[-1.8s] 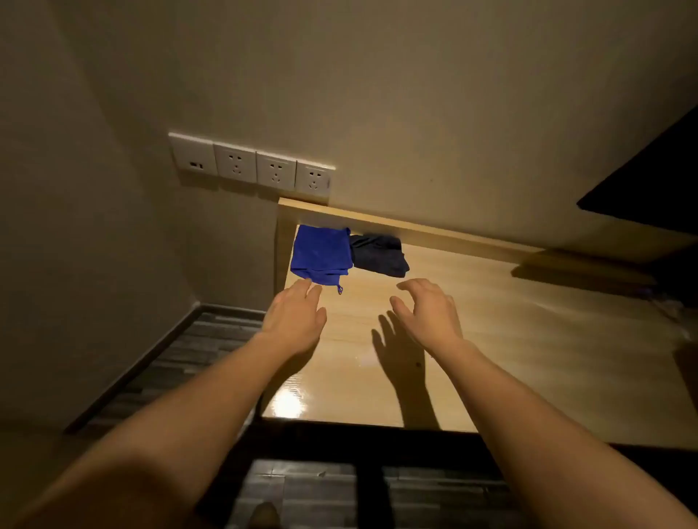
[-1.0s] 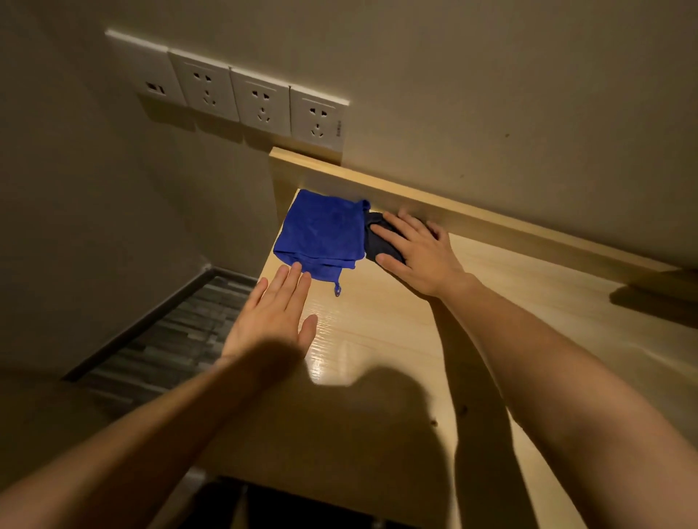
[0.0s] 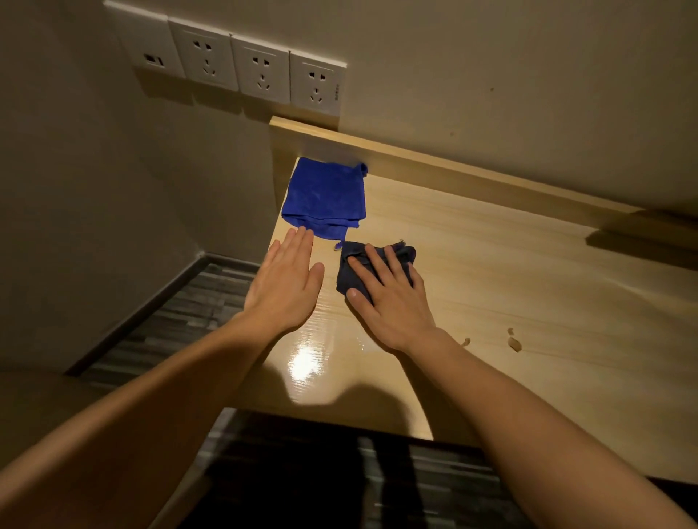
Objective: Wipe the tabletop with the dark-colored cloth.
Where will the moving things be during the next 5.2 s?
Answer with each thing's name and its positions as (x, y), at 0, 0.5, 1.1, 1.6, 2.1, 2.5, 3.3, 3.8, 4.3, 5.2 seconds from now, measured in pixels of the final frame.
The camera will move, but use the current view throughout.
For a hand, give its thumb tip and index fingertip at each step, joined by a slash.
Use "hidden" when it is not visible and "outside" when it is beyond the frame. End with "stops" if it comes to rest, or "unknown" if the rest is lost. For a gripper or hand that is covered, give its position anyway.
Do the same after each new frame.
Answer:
dark gray cloth: (373, 268) (326, 305) (320, 303) (305, 346) (303, 376) (400, 298) (423, 204) (403, 203) (403, 254) (364, 381)
left hand: (318, 259)/(308, 227) (315, 256)/(315, 232) (363, 320)/(356, 263) (349, 360)/(332, 300) (333, 379)/(321, 352) (397, 276)/(398, 302) (333, 280)/(320, 247) stops
right hand: (352, 287)/(355, 254) (335, 307)/(339, 262) (374, 349)/(405, 285) (377, 349)/(405, 283) (406, 355)/(435, 298) (440, 364)/(470, 313) (442, 273)/(450, 246) (389, 220)/(385, 192) (384, 271)/(378, 242) (351, 408)/(342, 367)

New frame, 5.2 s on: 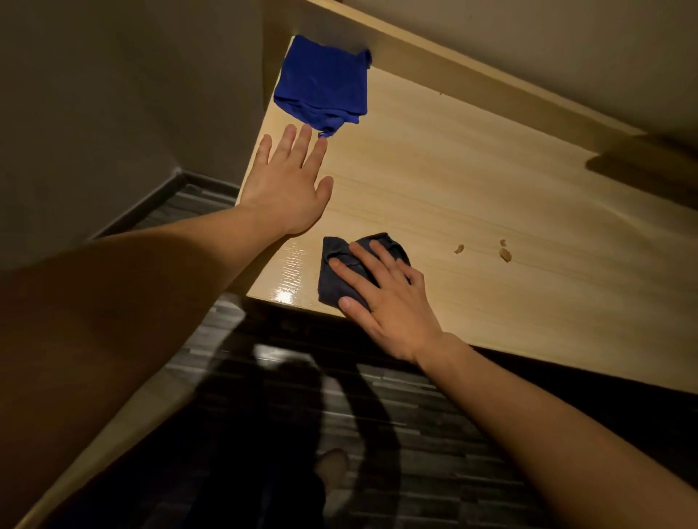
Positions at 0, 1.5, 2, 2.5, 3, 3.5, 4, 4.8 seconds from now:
dark gray cloth: (360, 270) (468, 127) (458, 209) (443, 289) (455, 322) (525, 149) (504, 125) (510, 233)
left hand: (329, 172)/(317, 133) (385, 188)/(359, 147) (389, 188)/(361, 146) (398, 193)/(382, 158) (451, 212)/(437, 174) (450, 211)/(437, 172) (449, 210)/(437, 171) (455, 210)/(441, 170)
right hand: (345, 296)/(337, 260) (456, 142)/(443, 121) (450, 224)/(433, 200) (435, 305)/(417, 277) (461, 305)/(439, 300) (537, 143)/(519, 135) (502, 135)/(489, 119) (507, 248)/(489, 223)

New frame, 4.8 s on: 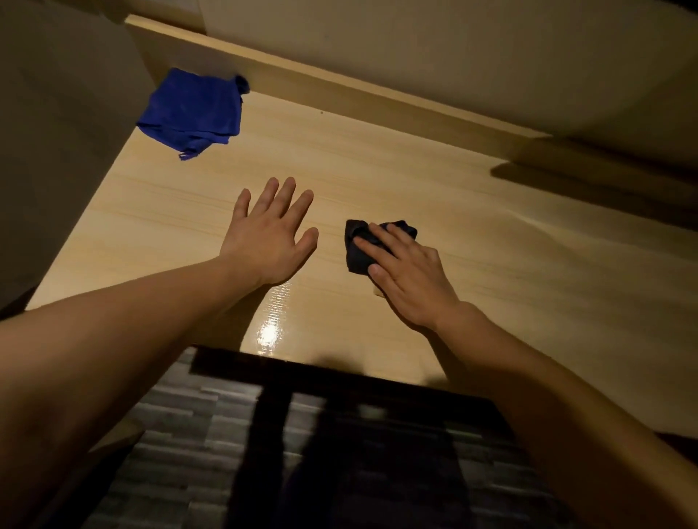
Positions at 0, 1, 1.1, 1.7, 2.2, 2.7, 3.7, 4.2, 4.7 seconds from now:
dark gray cloth: (375, 245) (334, 360) (341, 363) (426, 174) (424, 153) (418, 227) (385, 358) (472, 226) (470, 163)
left hand: (315, 224)/(306, 185) (353, 234)/(347, 191) (364, 235)/(357, 194) (368, 239)/(359, 198) stops
right hand: (374, 262)/(362, 236) (342, 372)/(328, 351) (355, 361)/(339, 348) (438, 164)/(427, 159) (427, 161)/(418, 145) (418, 241)/(407, 218) (401, 376)/(381, 353) (489, 218)/(471, 208) (476, 169)/(469, 152)

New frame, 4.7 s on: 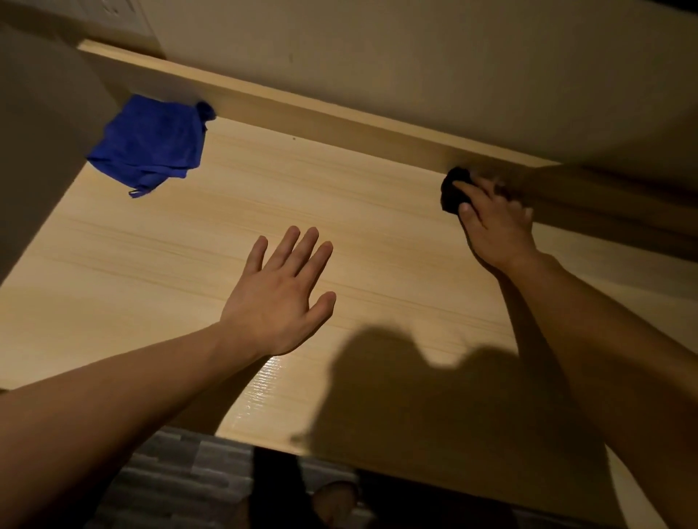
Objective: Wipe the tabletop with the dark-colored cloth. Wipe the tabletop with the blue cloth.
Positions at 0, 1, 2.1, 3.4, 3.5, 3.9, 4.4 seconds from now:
dark gray cloth: (462, 192) (464, 371) (237, 352) (253, 154) stops
blue cloth: (152, 142) (152, 142) (152, 142) (166, 145) (164, 147) (161, 149) (135, 192)
left hand: (332, 288)/(326, 238) (331, 290)/(323, 238) (240, 351)/(273, 334) (183, 130)/(184, 105) (187, 134)/(185, 105) (188, 150)/(185, 108) (160, 200)/(165, 151)
right hand: (467, 202)/(460, 181) (464, 397)/(453, 360) (207, 399)/(226, 330) (263, 234)/(304, 198) (258, 244)/(301, 207) stops

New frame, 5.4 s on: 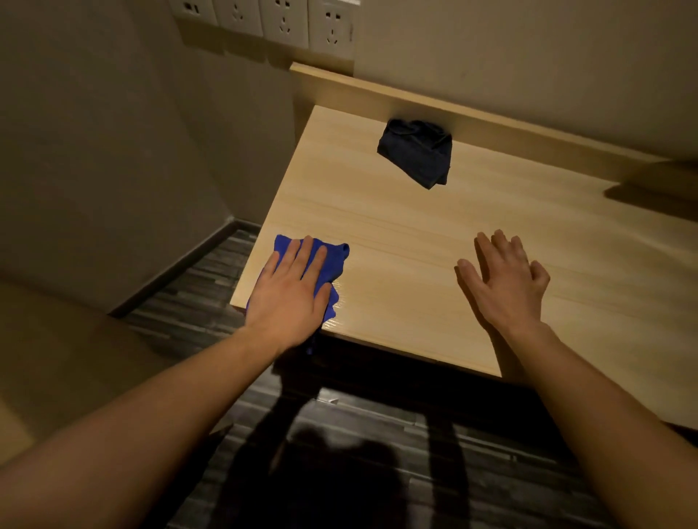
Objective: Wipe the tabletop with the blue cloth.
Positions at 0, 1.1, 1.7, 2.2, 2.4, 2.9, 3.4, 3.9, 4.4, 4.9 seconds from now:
blue cloth: (305, 281) (403, 202) (405, 273) (399, 307) (419, 317) (456, 223) (462, 247) (459, 299) (512, 319) (546, 171)
left hand: (327, 281)/(319, 246) (420, 212)/(410, 174) (408, 281)/(408, 240) (395, 313)/(384, 278) (405, 314)/(399, 296) (461, 218)/(444, 192) (463, 248)/(450, 212) (453, 301)/(443, 258) (467, 313)/(478, 312) (505, 206)/(482, 165)
right hand: (467, 259)/(483, 236) (471, 273)/(488, 246) (473, 273)/(489, 247) (474, 273)/(488, 247) (475, 272)/(490, 246) (474, 272)/(488, 245) (474, 272)/(488, 245) (472, 270)/(488, 246) (494, 276)/(499, 253) (540, 233)/(542, 210)

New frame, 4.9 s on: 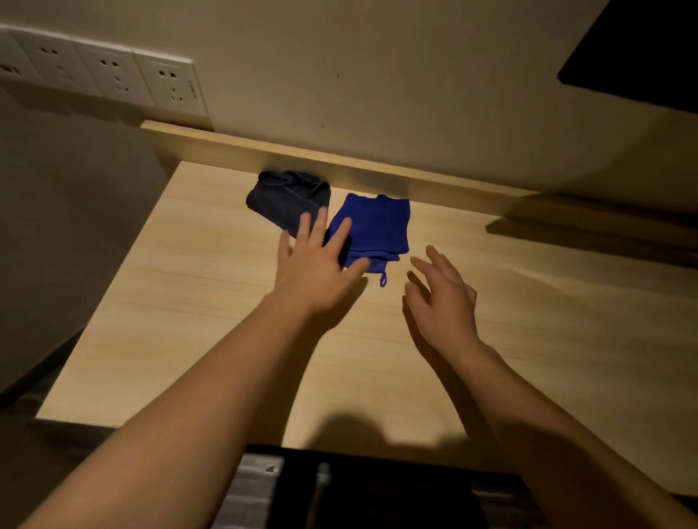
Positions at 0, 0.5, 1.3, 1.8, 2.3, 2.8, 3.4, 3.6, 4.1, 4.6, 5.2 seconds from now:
blue cloth: (371, 230) (366, 230) (373, 311) (363, 395) (352, 431) (427, 249) (429, 252) (433, 280) (437, 369) (431, 408) (490, 344)
left hand: (367, 258)/(345, 215) (317, 285)/(307, 247) (318, 282)/(306, 247) (318, 285)/(306, 250) (357, 298)/(349, 260) (368, 300)/(352, 260) (367, 298)/(352, 257) (367, 299)/(351, 258) (367, 299)/(350, 259) (364, 299)/(349, 261) (439, 299)/(421, 261)
right hand: (411, 282)/(412, 256) (336, 227)/(350, 200) (336, 318)/(353, 269) (335, 398)/(344, 346) (350, 440)/(340, 428) (428, 228)/(428, 219) (406, 246)/(412, 221) (409, 277)/(414, 249) (411, 367)/(415, 327) (414, 424)/(410, 385) (491, 320)/(484, 305)

